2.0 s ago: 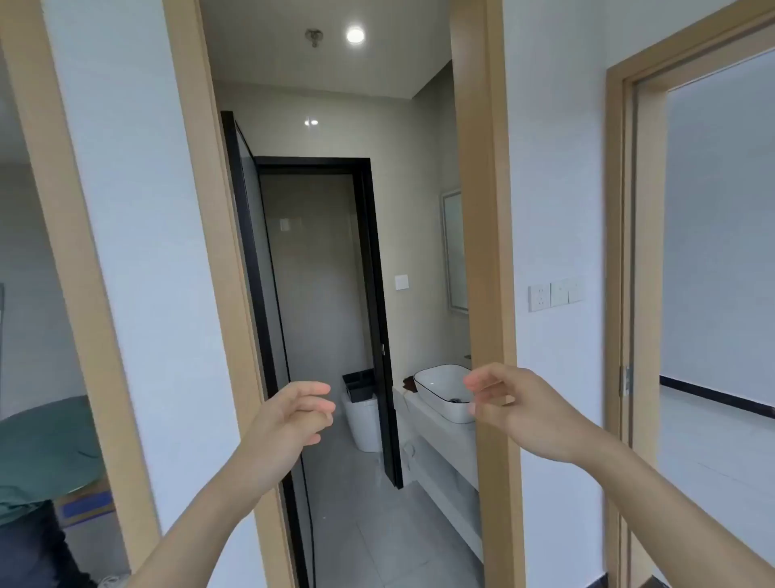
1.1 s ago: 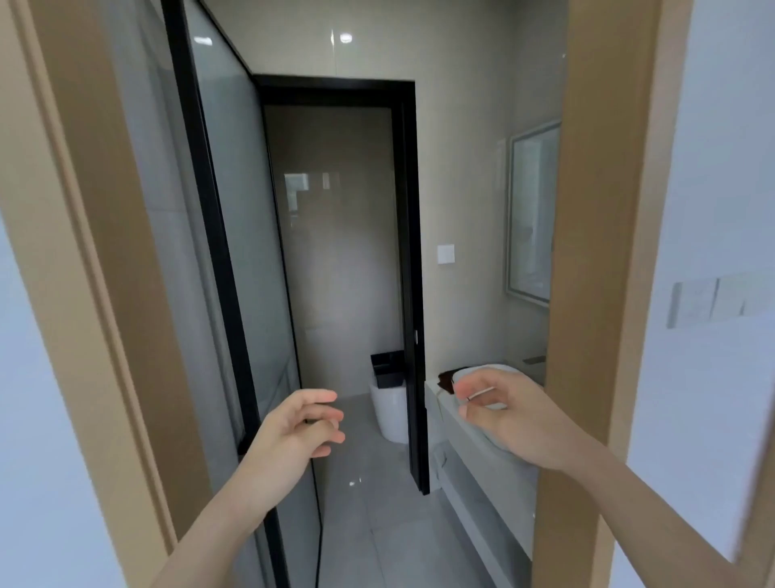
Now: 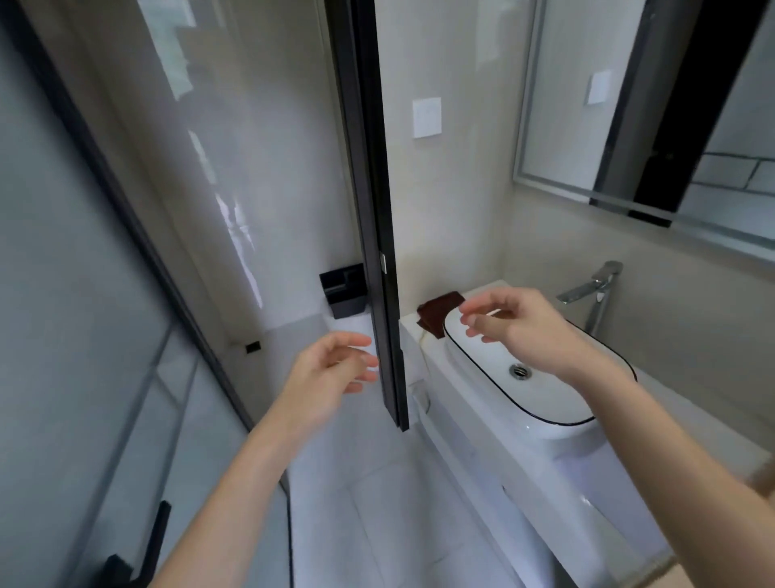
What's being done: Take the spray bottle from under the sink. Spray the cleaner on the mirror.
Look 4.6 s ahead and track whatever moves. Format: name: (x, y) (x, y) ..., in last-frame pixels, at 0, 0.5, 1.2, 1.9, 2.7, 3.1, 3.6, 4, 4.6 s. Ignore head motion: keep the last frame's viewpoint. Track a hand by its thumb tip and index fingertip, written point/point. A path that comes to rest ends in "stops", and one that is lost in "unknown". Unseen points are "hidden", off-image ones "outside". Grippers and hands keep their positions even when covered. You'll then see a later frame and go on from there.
white spray bottle with green trigger: hidden hidden hidden hidden (515, 484) (520, 482) (502, 505) (469, 551) (475, 471)
left hand: (355, 366)/(369, 349) (420, 303)/(429, 297) (429, 343)/(438, 344) (441, 416)/(449, 426) (515, 480)/(517, 474) (530, 479)/(544, 466) (519, 493)/(533, 493) (502, 551)/(508, 561) (511, 471)/(517, 497)
right hand: (469, 319)/(462, 313) (475, 290)/(472, 288) (502, 401)/(504, 399) (455, 493)/(457, 491) (522, 502)/(524, 501) (534, 476)/(539, 469) (516, 499)/(510, 501) (494, 556)/(488, 551) (516, 472)/(516, 475)

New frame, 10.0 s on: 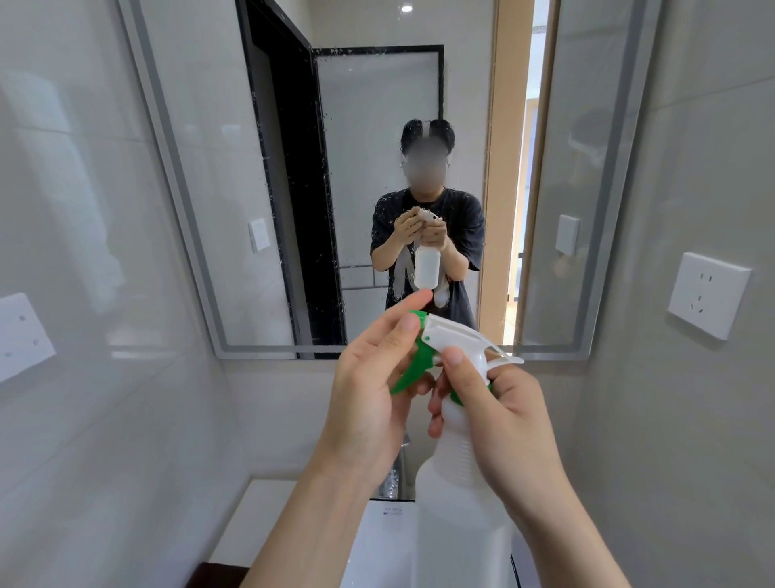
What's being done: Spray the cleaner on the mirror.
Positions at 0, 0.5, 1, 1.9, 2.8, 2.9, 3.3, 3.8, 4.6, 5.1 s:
white spray bottle with green trigger: (460, 470) (455, 464) (411, 354) (284, 312) (285, 234) (280, 221) (298, 208) (408, 257) (537, 295) (586, 362)
left hand: (420, 322)/(442, 305) (413, 310)/(444, 339) (428, 389)/(397, 342) (194, 244)/(213, 249) (38, 139)/(85, 144) (35, 130)/(84, 136) (77, 126)/(116, 129) (238, 209)/(261, 203) (376, 273)/(390, 272) (425, 311)/(437, 308)
right hand: (449, 348)/(443, 413) (443, 340)/(433, 400) (426, 229)/(407, 272) (254, 188)/(250, 215) (255, 118)/(267, 160) (244, 98)/(271, 145) (281, 80)/(286, 124) (400, 151)/(399, 192) (538, 188)/(523, 229) (590, 262)/(581, 305)

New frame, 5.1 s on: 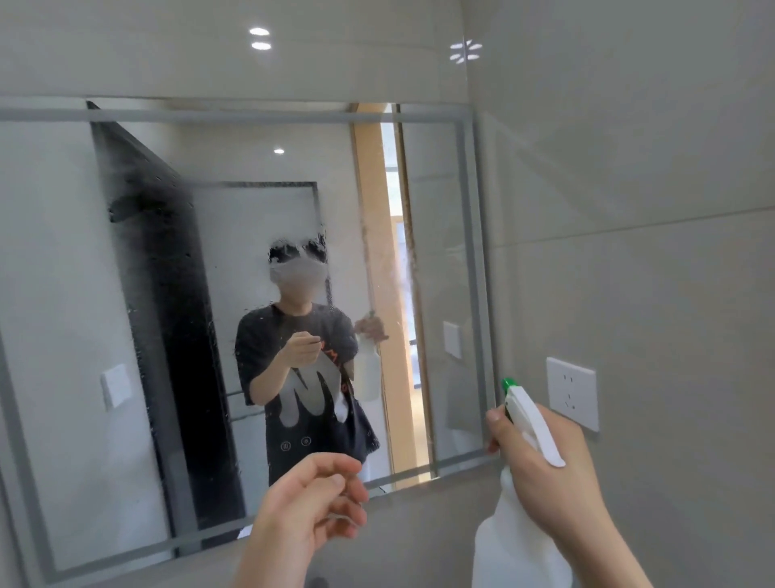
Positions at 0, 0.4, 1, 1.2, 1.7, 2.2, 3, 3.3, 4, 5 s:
white spray bottle with green trigger: (521, 515) (530, 552) outside outside outside outside outside outside outside outside
left hand: (352, 493)/(364, 481) (370, 535)/(382, 523) (370, 537)/(395, 530) (376, 542)/(399, 535) outside outside outside outside outside outside
right hand: (496, 406)/(499, 450) (501, 454)/(512, 486) (513, 514)/(513, 535) (516, 533)/(516, 548) (523, 575)/outside (450, 587)/outside outside outside outside outside

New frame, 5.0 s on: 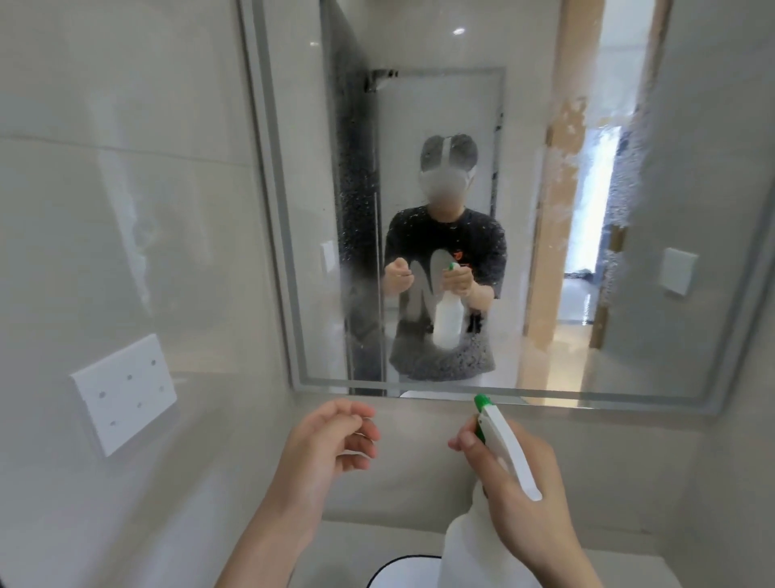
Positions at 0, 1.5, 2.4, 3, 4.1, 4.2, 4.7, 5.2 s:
white spray bottle with green trigger: (487, 521) outside outside outside (455, 398) (466, 432) outside outside
left hand: (355, 424)/(374, 420) (542, 397)/(564, 400) (675, 162)/(704, 158) (517, 66)/(531, 60) (344, 366)/(343, 330) (368, 385)/(365, 351) (518, 487)/(532, 463) outside
right hand: (466, 437)/(462, 453) outside outside outside (416, 291)/(415, 331) (427, 317)/(427, 355) (576, 473)/(588, 510) outside

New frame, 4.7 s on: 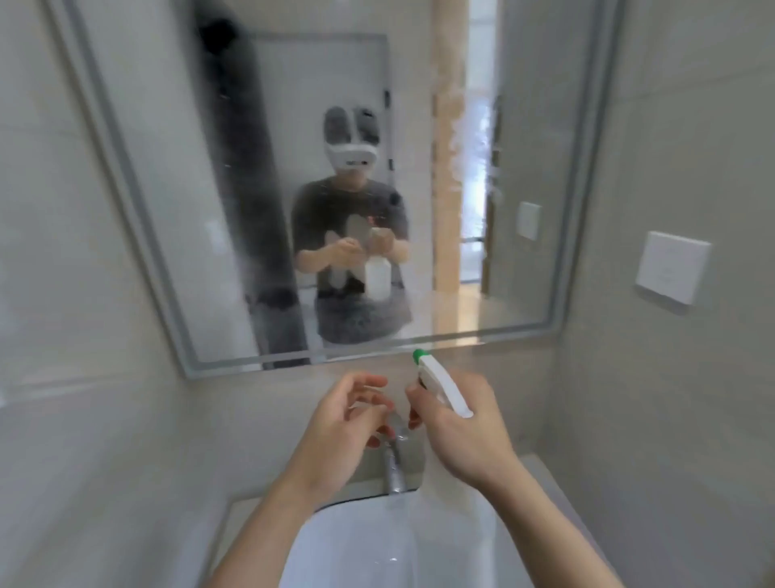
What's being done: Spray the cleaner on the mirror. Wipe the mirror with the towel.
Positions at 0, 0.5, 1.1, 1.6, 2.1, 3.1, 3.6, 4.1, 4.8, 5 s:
white spray bottle with green trigger: (457, 485) outside (573, 567) (573, 570) (573, 570) hidden hidden hidden hidden hidden
dark brown towel: hidden outside outside outside outside outside outside (282, 425) (293, 201) (253, 113)
left hand: (378, 413)/(388, 391) (518, 545)/(523, 529) (502, 566)/(505, 555) (456, 561)/(460, 544) outside outside (207, 520)/(208, 539) (260, 389)/(271, 390) (280, 176)/(289, 157) (233, 103)/(231, 77)
right hand: (416, 390)/(426, 416) (594, 506)/(589, 515) (558, 515)/(559, 522) (573, 517)/(597, 489) outside/(291, 550) outside (225, 555)/(224, 540) (293, 374)/(292, 370) (291, 205)/(288, 142) (252, 118)/(249, 56)

